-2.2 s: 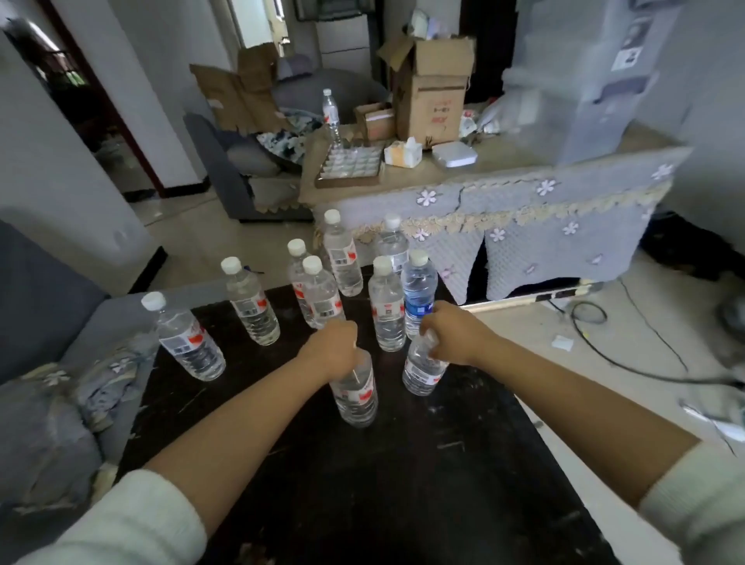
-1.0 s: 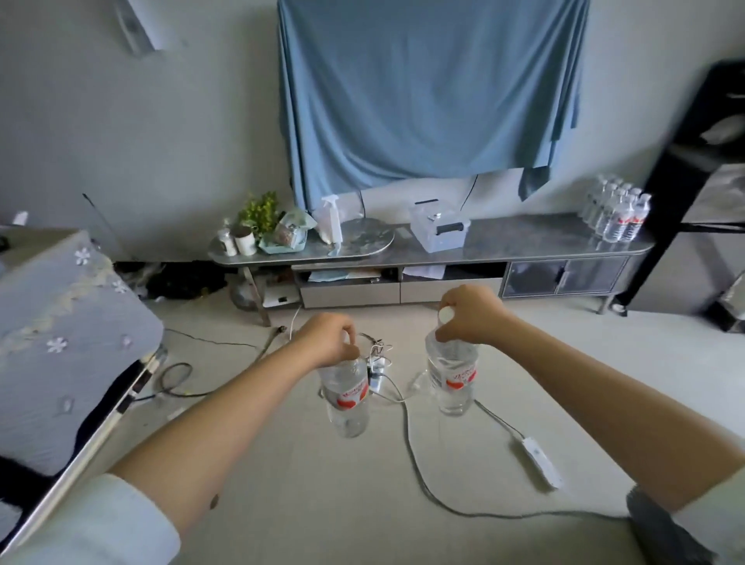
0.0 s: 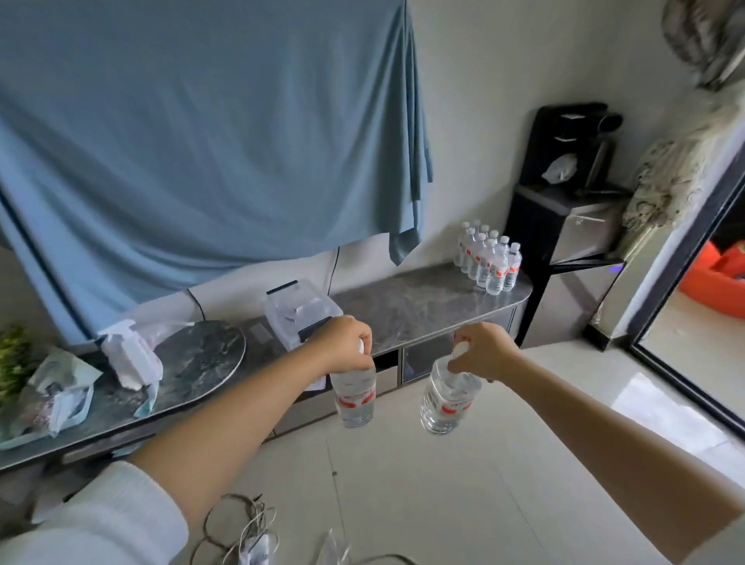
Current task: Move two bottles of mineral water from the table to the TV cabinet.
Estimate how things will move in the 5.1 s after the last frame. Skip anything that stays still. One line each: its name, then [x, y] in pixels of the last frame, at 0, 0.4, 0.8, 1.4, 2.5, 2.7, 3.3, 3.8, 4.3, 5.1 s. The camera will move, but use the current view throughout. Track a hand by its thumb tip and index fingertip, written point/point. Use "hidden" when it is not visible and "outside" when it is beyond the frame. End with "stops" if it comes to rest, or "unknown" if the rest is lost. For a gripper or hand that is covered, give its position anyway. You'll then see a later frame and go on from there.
clear water bottle with red label: [354, 389] [400, 305] [453, 242] [478, 187] [505, 198] [500, 211] [493, 227] stops
clear water bottle with red label: [449, 394] [479, 304] [508, 255] [524, 199] [523, 202] [516, 212] [506, 225] [501, 224] [495, 226] [503, 210]
left hand: [367, 358]/[368, 356] [409, 284]/[408, 282] [457, 228]/[457, 227] [480, 173]/[479, 175] [503, 196]/[501, 198] [498, 211]/[496, 213] [492, 226]/[490, 228] [492, 226]/[489, 226] [472, 223]/[471, 225] [461, 219]/[462, 224]
right hand: [448, 366]/[453, 354] [474, 286]/[477, 281] [506, 246]/[506, 242] [523, 193]/[525, 191] [520, 205]/[520, 209] [512, 215]/[513, 218] [504, 231]/[505, 232] [500, 230]/[500, 231] [491, 232]/[494, 233] [481, 213]/[475, 215]

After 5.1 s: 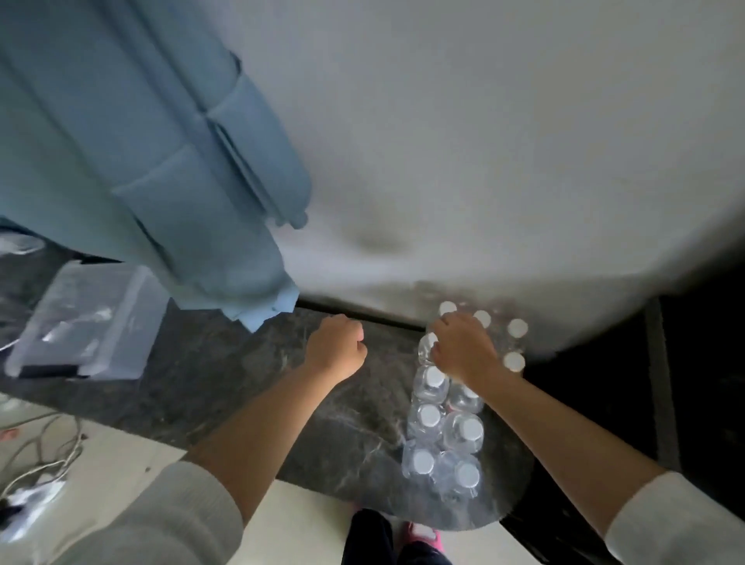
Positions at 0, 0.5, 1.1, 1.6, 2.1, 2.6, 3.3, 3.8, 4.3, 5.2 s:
left hand: [352, 338]/[357, 344] outside unknown
right hand: [435, 338]/[432, 324] [105, 417]/[109, 404] outside unknown

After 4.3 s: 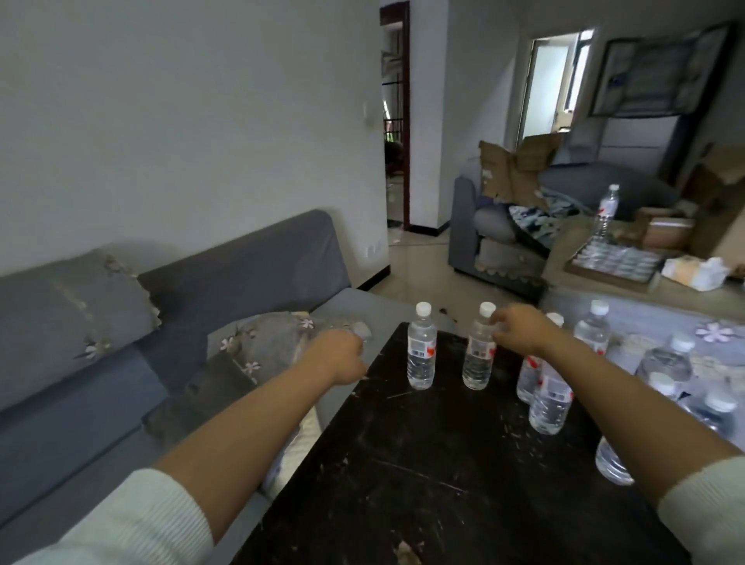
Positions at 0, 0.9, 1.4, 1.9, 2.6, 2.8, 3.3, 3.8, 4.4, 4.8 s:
clear water bottle with red label: [421, 348] [422, 352] [420, 349] [555, 422] hidden hidden hidden hidden hidden hidden
clear water bottle with red label: [480, 348] [481, 353] [488, 405] [646, 526] hidden hidden hidden hidden hidden hidden
left hand: [362, 360]/[355, 353] [427, 316]/[426, 314] [439, 322]/[436, 319] [594, 406]/[611, 386] unknown
right hand: [493, 331]/[488, 320] [477, 321]/[479, 312] [479, 347]/[497, 347] [646, 474]/[688, 479] unknown

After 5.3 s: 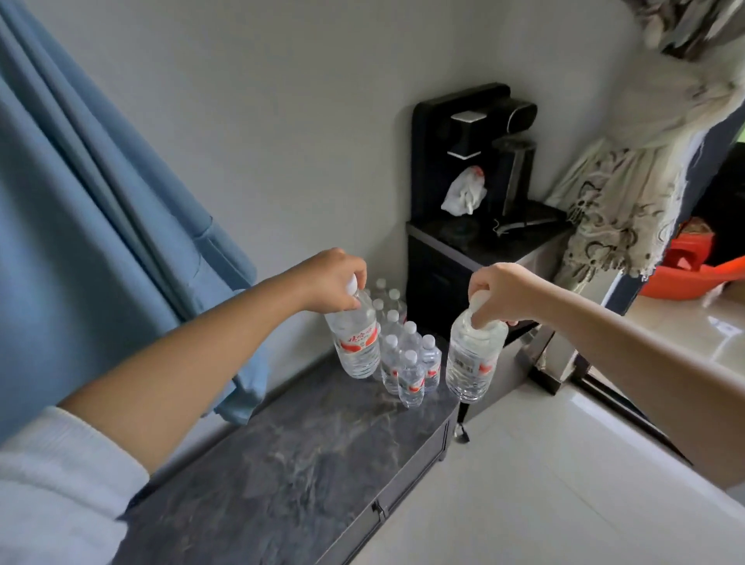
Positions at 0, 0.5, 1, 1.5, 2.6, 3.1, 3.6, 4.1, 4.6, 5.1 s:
clear water bottle with red label: [355, 334] [423, 249] [418, 282] [414, 308] [409, 311] hidden hidden hidden hidden hidden
clear water bottle with red label: [474, 354] [475, 263] [446, 278] [434, 302] [420, 313] [429, 304] hidden hidden hidden hidden
left hand: [359, 297]/[361, 283] [424, 233]/[422, 228] [412, 275]/[419, 276] [409, 304]/[410, 302] [373, 315]/[372, 315] [329, 351]/[322, 350] outside unknown
right hand: [473, 323]/[473, 309] [475, 262]/[475, 252] [450, 284]/[449, 281] [437, 314]/[435, 310] [421, 324]/[420, 317] [380, 310]/[374, 315] [232, 502]/[217, 519] unknown

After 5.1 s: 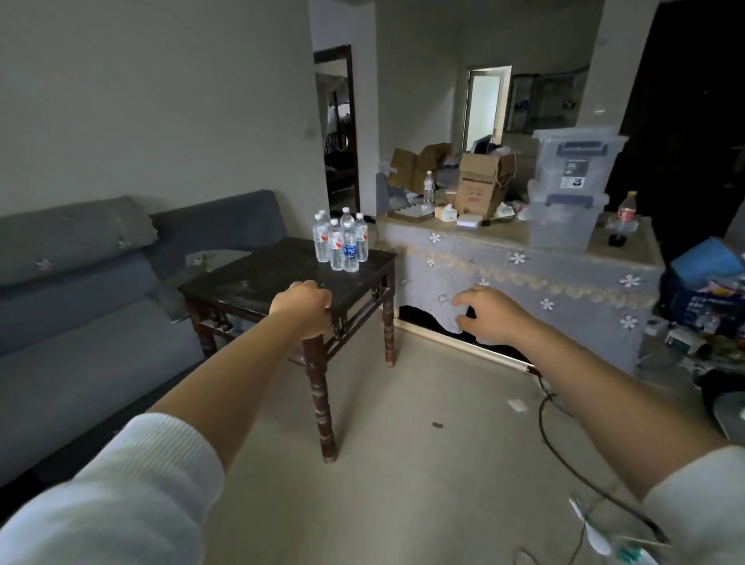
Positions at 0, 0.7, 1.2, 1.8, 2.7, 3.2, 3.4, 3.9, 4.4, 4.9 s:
clear water bottle with red label: [336, 247] [336, 247] [336, 247] [334, 245] [335, 250] [368, 242] [402, 245] [526, 300] [706, 453] outside
water bottle with blue label: [350, 248] [350, 248] [350, 248] [347, 245] [352, 241] [391, 238] [422, 238] [548, 316] [685, 524] outside
left hand: [323, 311]/[326, 302] [325, 228]/[324, 226] [328, 217]/[327, 217] [332, 220]/[334, 218] [339, 224]/[337, 225] [376, 218]/[374, 218] [408, 220]/[407, 218] [537, 268]/[530, 260] [738, 403]/outside outside
right hand: [457, 318]/[450, 302] [384, 234]/[383, 230] [363, 216]/[364, 219] [346, 226]/[345, 226] [356, 231]/[355, 220] [389, 223]/[395, 220] [422, 223]/[426, 217] [553, 278]/[552, 279] outside outside

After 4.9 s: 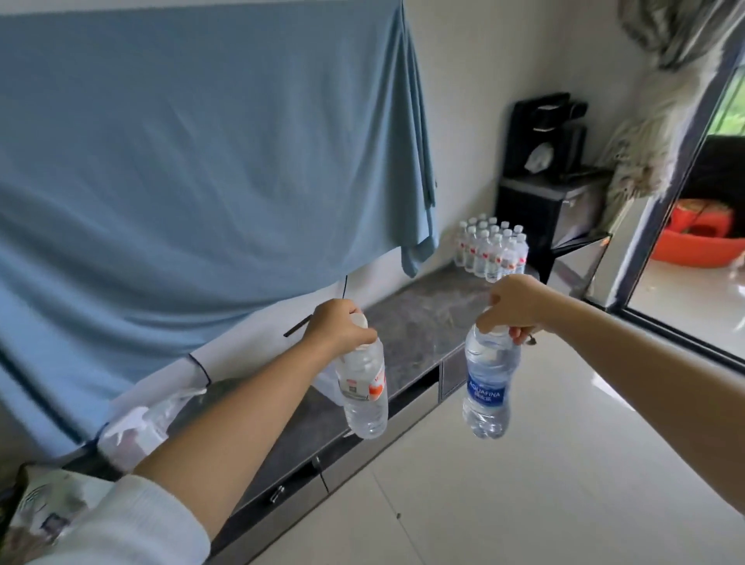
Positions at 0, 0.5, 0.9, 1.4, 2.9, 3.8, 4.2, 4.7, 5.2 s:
clear water bottle with red label: [362, 386] [489, 275] [497, 238] [496, 207] [490, 230] [472, 237] [461, 239] stops
water bottle with blue label: [489, 382] [564, 268] [571, 245] [555, 215] [527, 239] stops
left hand: [371, 335]/[360, 332] [488, 244]/[482, 240] [499, 212]/[494, 207] [500, 192]/[496, 190] [486, 233]/[487, 223] [469, 233]/[465, 234] [458, 235]/[453, 236] [453, 234]/[447, 237] [456, 234]/[447, 236]
right hand: [483, 326]/[500, 324] [559, 238]/[574, 232] [568, 219]/[579, 213] [559, 204]/[566, 196] [527, 237]/[526, 232] [502, 235]/[492, 233] [483, 230]/[475, 235] [484, 226]/[472, 234] [485, 223]/[471, 230]

